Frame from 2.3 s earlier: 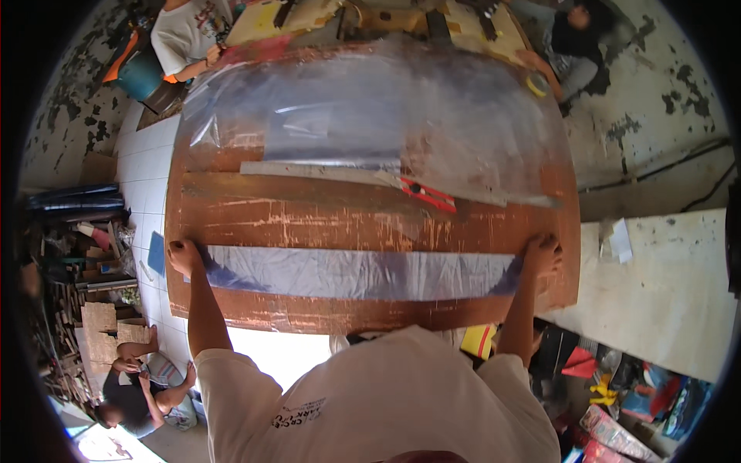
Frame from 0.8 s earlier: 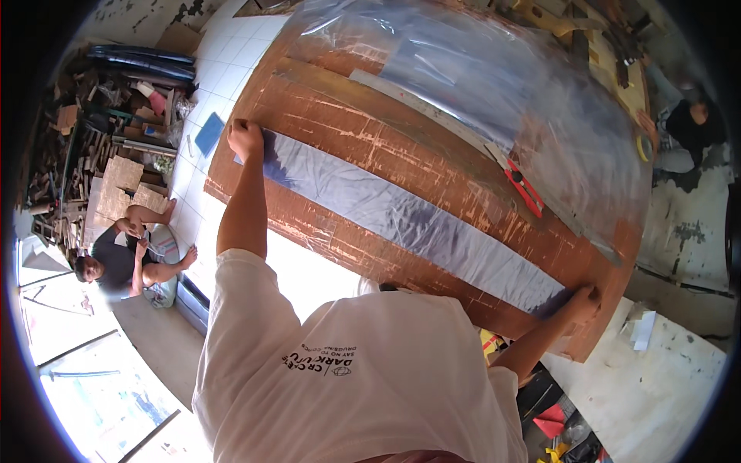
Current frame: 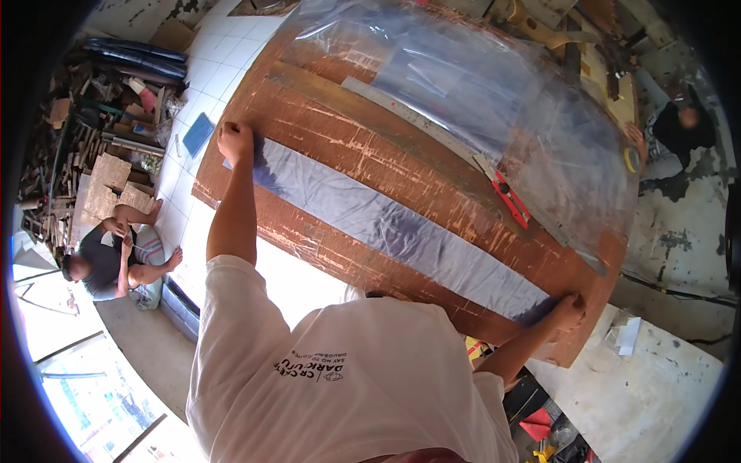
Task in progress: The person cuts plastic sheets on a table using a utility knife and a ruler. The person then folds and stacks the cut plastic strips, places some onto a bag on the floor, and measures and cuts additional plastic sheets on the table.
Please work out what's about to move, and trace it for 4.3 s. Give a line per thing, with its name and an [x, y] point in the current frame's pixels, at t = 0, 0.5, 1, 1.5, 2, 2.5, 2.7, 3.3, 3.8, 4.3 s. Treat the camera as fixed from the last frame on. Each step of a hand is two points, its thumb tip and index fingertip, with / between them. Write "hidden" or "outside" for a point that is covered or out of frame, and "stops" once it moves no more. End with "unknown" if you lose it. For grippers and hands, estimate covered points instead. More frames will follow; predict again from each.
red utility knife: [507, 196] [507, 196] [507, 196] [507, 196] [507, 196] [507, 196] [507, 196] [503, 189] [505, 201] [574, 279]
right hand: [576, 294]/[581, 298] [575, 295]/[581, 298] [575, 294]/[580, 299] [575, 294]/[580, 296] [576, 295]/[582, 298] [575, 293]/[581, 298] [576, 292]/[583, 287] [498, 206]/[513, 186] [501, 211]/[511, 196] [569, 278]/[580, 272]

